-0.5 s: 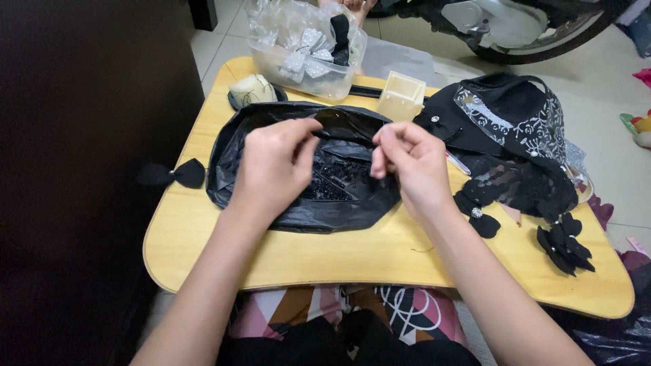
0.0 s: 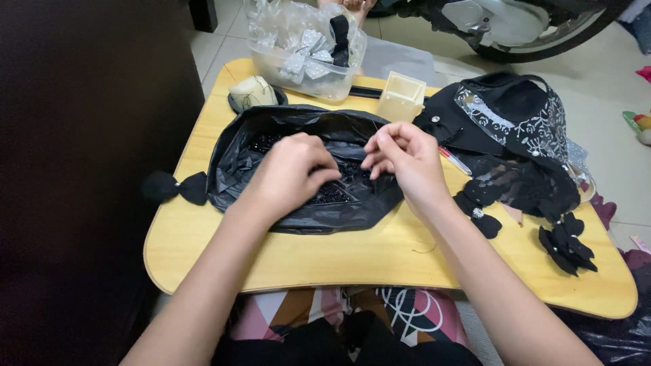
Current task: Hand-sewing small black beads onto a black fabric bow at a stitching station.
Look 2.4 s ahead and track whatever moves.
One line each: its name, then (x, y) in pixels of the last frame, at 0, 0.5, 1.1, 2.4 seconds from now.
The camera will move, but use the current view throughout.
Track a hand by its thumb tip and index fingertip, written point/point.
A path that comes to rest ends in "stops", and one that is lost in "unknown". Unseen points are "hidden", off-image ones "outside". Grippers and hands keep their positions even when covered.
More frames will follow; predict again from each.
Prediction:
sewing needle with thread: (377, 130) (365, 139) (360, 137) (348, 196)
left hand: (335, 173)/(334, 173) (309, 168)/(308, 166) (316, 155)/(320, 152) (334, 209)/(341, 199)
right hand: (379, 134)/(372, 139) (371, 146)/(365, 151) (366, 146)/(366, 141) (356, 198)/(352, 198)

